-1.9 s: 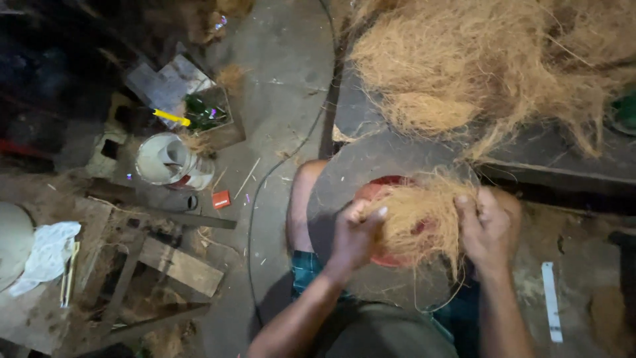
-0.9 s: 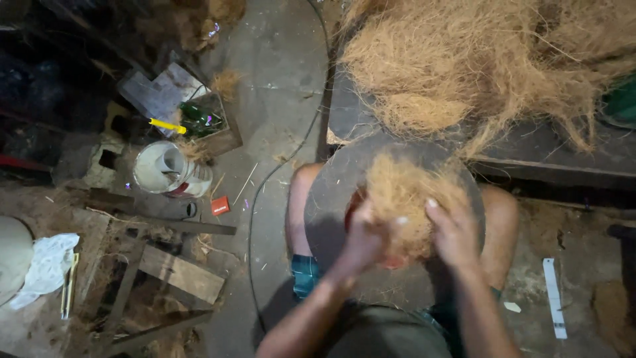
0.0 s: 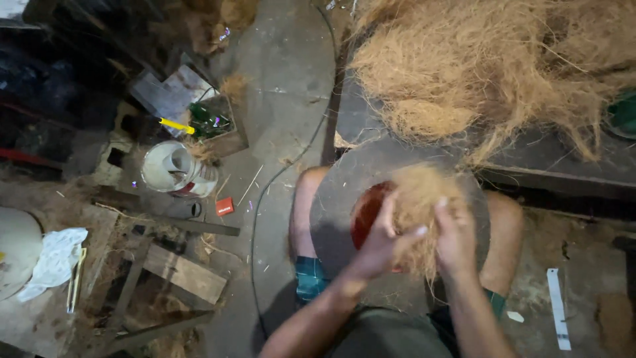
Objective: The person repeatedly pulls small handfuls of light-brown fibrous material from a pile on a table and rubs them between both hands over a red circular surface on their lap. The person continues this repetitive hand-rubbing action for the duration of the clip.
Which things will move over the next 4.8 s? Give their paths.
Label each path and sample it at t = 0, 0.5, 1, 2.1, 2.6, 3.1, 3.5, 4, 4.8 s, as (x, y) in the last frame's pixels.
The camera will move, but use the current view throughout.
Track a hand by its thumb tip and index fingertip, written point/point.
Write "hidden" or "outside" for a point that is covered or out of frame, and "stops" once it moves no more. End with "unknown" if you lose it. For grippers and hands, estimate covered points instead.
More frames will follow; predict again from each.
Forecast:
handful of light-brown coconut fiber: (421, 211) (403, 195) (408, 216) (430, 242) (416, 248) (429, 223) (411, 234) (431, 213) (407, 227)
left hand: (419, 221)/(397, 187) (397, 205)/(389, 189) (396, 215)/(385, 186) (405, 225)/(407, 222) (387, 219)/(379, 209) (386, 208)/(378, 198) (393, 205)/(380, 215) (364, 191)/(363, 204) (385, 207)/(376, 190)
right hand: (442, 198)/(430, 193) (415, 226)/(421, 190) (420, 223)/(423, 212) (474, 213)/(480, 201) (444, 233)/(440, 221) (487, 207)/(494, 203) (441, 216)/(444, 207) (492, 202)/(497, 204) (434, 216)/(437, 202)

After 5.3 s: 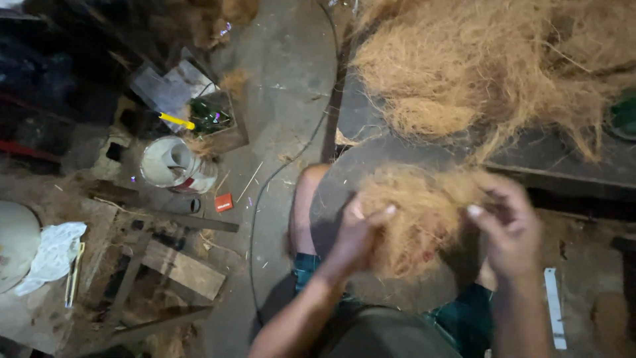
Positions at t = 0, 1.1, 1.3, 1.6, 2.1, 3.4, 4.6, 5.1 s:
handful of light-brown coconut fiber: (415, 214) (490, 195) (519, 191) outside hidden hidden hidden hidden
small tuft of light-brown coconut fiber: hidden hidden hidden hidden hidden (511, 111) (433, 228) (403, 240)
left hand: (399, 207)/(386, 184) (384, 217)/(372, 191) (390, 220)/(380, 196) (385, 222)/(375, 201) (422, 213)/(414, 178) (475, 91)/(522, 43) (457, 144)/(461, 117) (399, 233)/(395, 223)
right hand: (470, 212)/(480, 188) (501, 210)/(522, 194) (538, 210)/(564, 184) outside outside (503, 130)/(506, 125) (439, 237)/(433, 227) (416, 231)/(414, 203)

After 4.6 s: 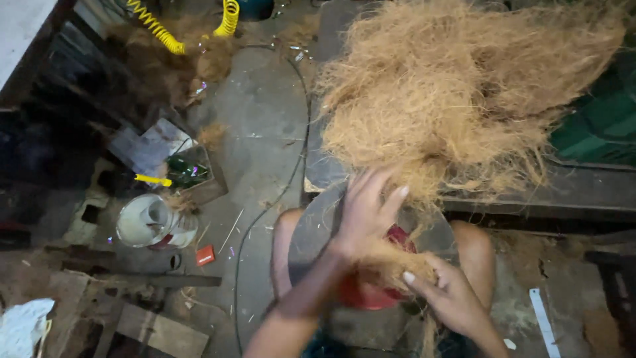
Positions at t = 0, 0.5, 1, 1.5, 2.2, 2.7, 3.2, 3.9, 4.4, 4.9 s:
small tuft of light-brown coconut fiber: (399, 266) (371, 283) (384, 271) (357, 278) (361, 274) (357, 274) (370, 270) (371, 294) (369, 257) (377, 253)
left hand: (403, 189)/(404, 164) (367, 276)/(363, 266) (339, 277)/(335, 271) (339, 275)/(329, 263) (363, 274)/(364, 257) (350, 263)/(346, 253) (364, 262)/(357, 272) (353, 284)/(346, 271) (370, 265)/(355, 234) (349, 266)/(338, 230)
right hand: (406, 276)/(400, 265) (381, 274)/(377, 245) (414, 256)/(420, 242) (409, 256)/(410, 252) (377, 271)/(377, 253) (368, 283)/(366, 259) (402, 247)/(400, 244) (387, 266)/(385, 269) (379, 268)/(381, 244) (413, 247)/(416, 233)

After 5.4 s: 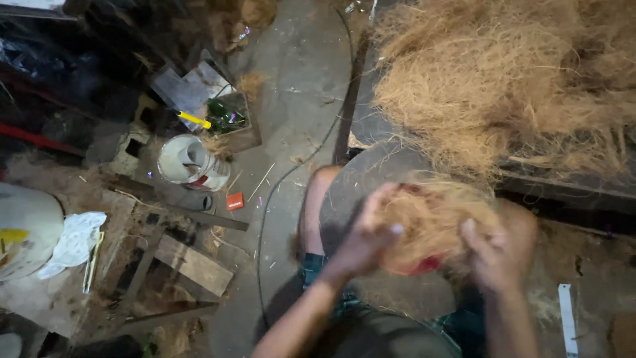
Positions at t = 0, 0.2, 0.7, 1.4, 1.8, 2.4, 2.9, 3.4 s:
small tuft of light-brown coconut fiber: (429, 221) (418, 235) (404, 229) (441, 230) (429, 239) (414, 214) (460, 228) (515, 229)
left hand: (408, 229)/(391, 192) (416, 237)/(414, 219) (406, 219)/(411, 221) (393, 234)/(388, 215) (402, 235)/(395, 227) (405, 227)/(387, 183) (385, 228)/(373, 199) (345, 209)/(330, 184)
right hand: (468, 221)/(464, 211) (444, 228)/(446, 209) (426, 238)/(426, 234) (515, 216)/(516, 207) (468, 227)/(465, 226) (457, 221)/(468, 193) (474, 226)/(480, 216) (505, 229)/(522, 212)

